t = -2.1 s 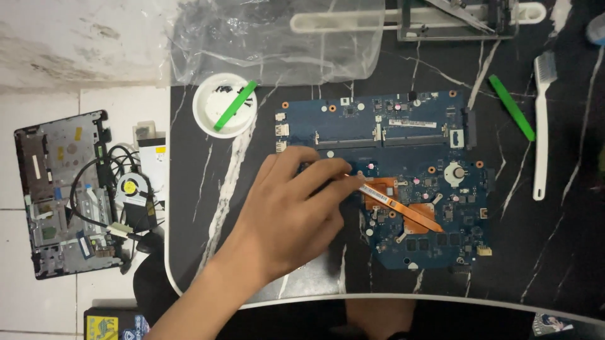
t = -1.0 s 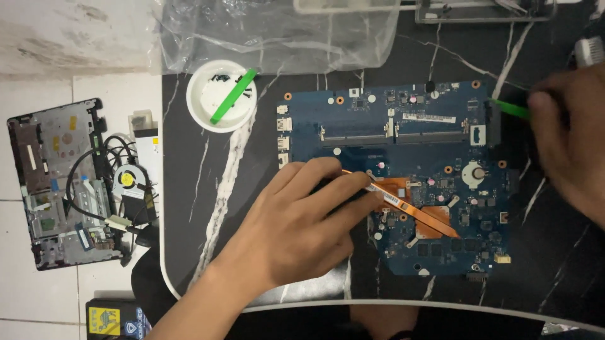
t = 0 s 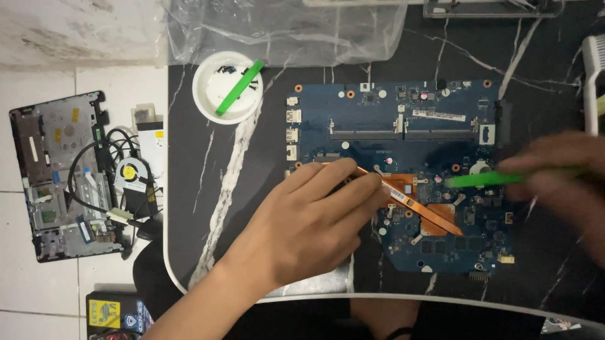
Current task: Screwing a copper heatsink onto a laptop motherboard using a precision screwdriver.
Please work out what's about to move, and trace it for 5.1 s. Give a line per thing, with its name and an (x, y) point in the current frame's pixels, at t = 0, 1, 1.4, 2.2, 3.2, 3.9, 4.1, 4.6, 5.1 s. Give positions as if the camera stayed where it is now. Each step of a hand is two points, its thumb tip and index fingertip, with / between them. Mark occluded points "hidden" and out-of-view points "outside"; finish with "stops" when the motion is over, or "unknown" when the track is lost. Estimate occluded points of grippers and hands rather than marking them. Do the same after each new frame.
green plastic pry tool: (510, 177) (453, 194) (450, 193) (455, 187) (446, 181) (508, 146) (531, 164) (578, 157) (531, 172)
left hand: (359, 206)/(382, 193) (356, 203)/(384, 192) (357, 202)/(381, 191) (357, 203)/(383, 192) (357, 206)/(382, 192) (353, 204)/(382, 193) (342, 197)/(373, 190) (343, 203)/(369, 185) (354, 220)/(386, 196)
right hand: (530, 179)/(499, 163) (451, 208)/(442, 180) (451, 211)/(441, 181) (462, 192)/(453, 171) (451, 173)/(448, 171) (536, 145)/(500, 141) (538, 158)/(540, 153) (563, 144)/(554, 187) (547, 164)/(513, 165)

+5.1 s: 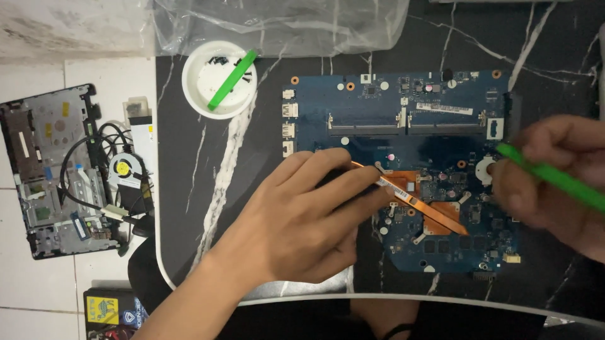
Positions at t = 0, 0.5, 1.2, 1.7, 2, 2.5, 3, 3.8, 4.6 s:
green plastic pry tool: (553, 177) (488, 183) (476, 192) (481, 190) (512, 204) (509, 195) (493, 206) (482, 195) (506, 233)
left hand: (354, 221)/(389, 196) (349, 216)/(388, 192) (351, 220)/(388, 190) (353, 223)/(388, 190) (362, 216)/(386, 192) (428, 213)/(433, 188) (421, 209)/(427, 205) (406, 187)/(411, 200) (300, 126)/(315, 122)
right hand: (558, 160)/(521, 162) (456, 201)/(442, 170) (439, 206)/(436, 178) (439, 192)/(442, 175) (477, 217)/(471, 189) (478, 208)/(469, 180) (469, 215)/(450, 191) (464, 205)/(452, 177) (487, 249)/(464, 225)

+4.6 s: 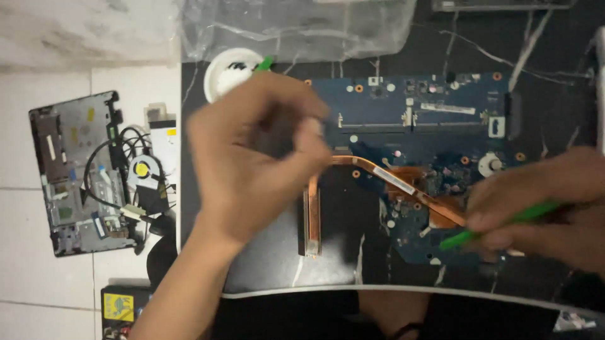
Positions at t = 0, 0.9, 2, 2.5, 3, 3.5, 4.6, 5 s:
green plastic pry tool: (501, 223) (465, 184) (469, 190) stops
left hand: (309, 122)/(323, 118) (369, 174)/(377, 161) (369, 168)/(377, 160) (367, 169)/(378, 159) (369, 168)/(374, 161) stops
right hand: (484, 239)/(462, 216) (441, 199)/(432, 172) (444, 203)/(434, 173) (441, 204)/(430, 177) (437, 198)/(435, 173) (446, 210)/(433, 179) (439, 199)/(433, 179) (438, 197)/(433, 179)

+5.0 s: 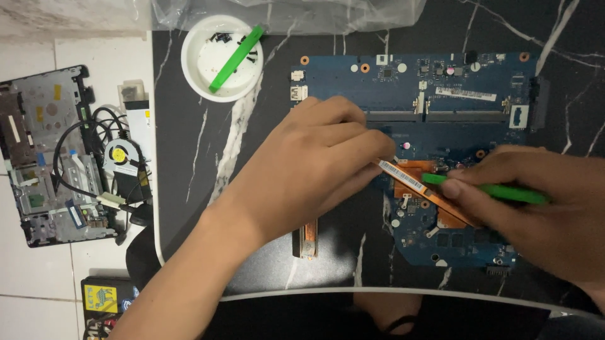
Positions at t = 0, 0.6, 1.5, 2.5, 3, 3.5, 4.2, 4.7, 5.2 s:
green plastic pry tool: (485, 188) outside (581, 78) (588, 87) stops
green plastic pry tool: (236, 59) (236, 59) (236, 59) (236, 59) (236, 59) (236, 59) (236, 59) (237, 58) (237, 44)
left hand: (376, 160)/(382, 156) (371, 167)/(385, 155) (325, 90)/(289, 124) (339, 109)/(320, 121) (341, 109)/(319, 120) (318, 80)/(291, 100) (287, 61)/(255, 119) (238, 55)/(232, 42) (247, 43)/(250, 48)
right hand: (450, 194)/(445, 174) (587, 119)/(581, 85) (567, 78)/(577, 78) (467, 289)/(455, 254) (468, 253)/(457, 227) (604, 96)/outside outside outside unknown

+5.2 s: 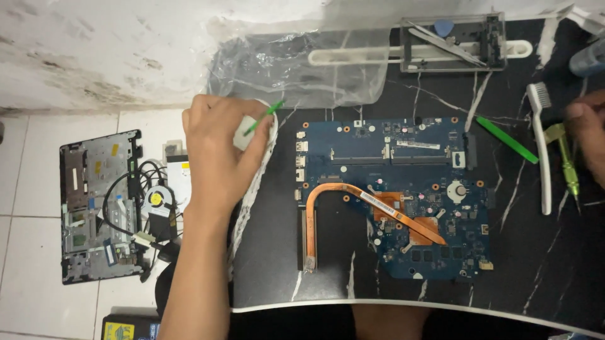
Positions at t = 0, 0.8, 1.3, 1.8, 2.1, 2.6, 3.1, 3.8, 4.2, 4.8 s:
green plastic pry tool: (263, 118) (412, 173) (458, 199) (442, 213) (441, 210) (438, 212) (445, 213) (531, 164) (521, 148) (505, 123)
left hand: (269, 117)/(270, 120) (408, 187)/(402, 174) (349, 178)/(350, 163) (341, 171)/(341, 169) (339, 171)/(340, 168) (340, 171)/(340, 170) (340, 171)/(339, 170) (337, 162)/(336, 165) (333, 146)/(316, 158) (343, 189)/(325, 168)

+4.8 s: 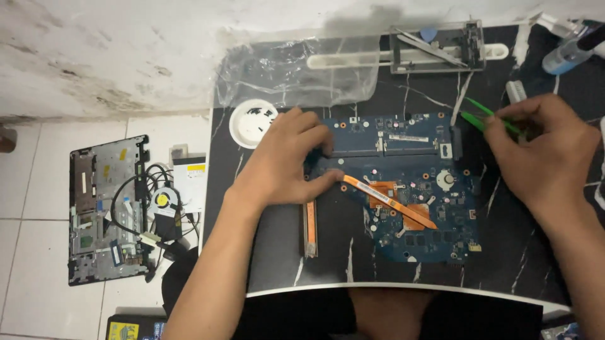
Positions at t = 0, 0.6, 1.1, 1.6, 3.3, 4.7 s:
green plastic pry tool: (494, 116) (500, 113) (502, 118) (499, 105) (497, 99) (497, 99)
lime green precision screwdriver: hidden hidden hidden hidden (574, 66) (511, 78)
left hand: (344, 173)/(326, 153) (343, 180)/(328, 152) (348, 179)/(327, 152) (350, 166)/(327, 147) (341, 139)/(325, 139) (375, 157)/(370, 125)
right hand: (490, 118)/(505, 112) (497, 126)/(506, 117) (505, 130)/(513, 115) (500, 113)/(501, 109) (564, 69)/(598, 14) (500, 83)/(506, 80)

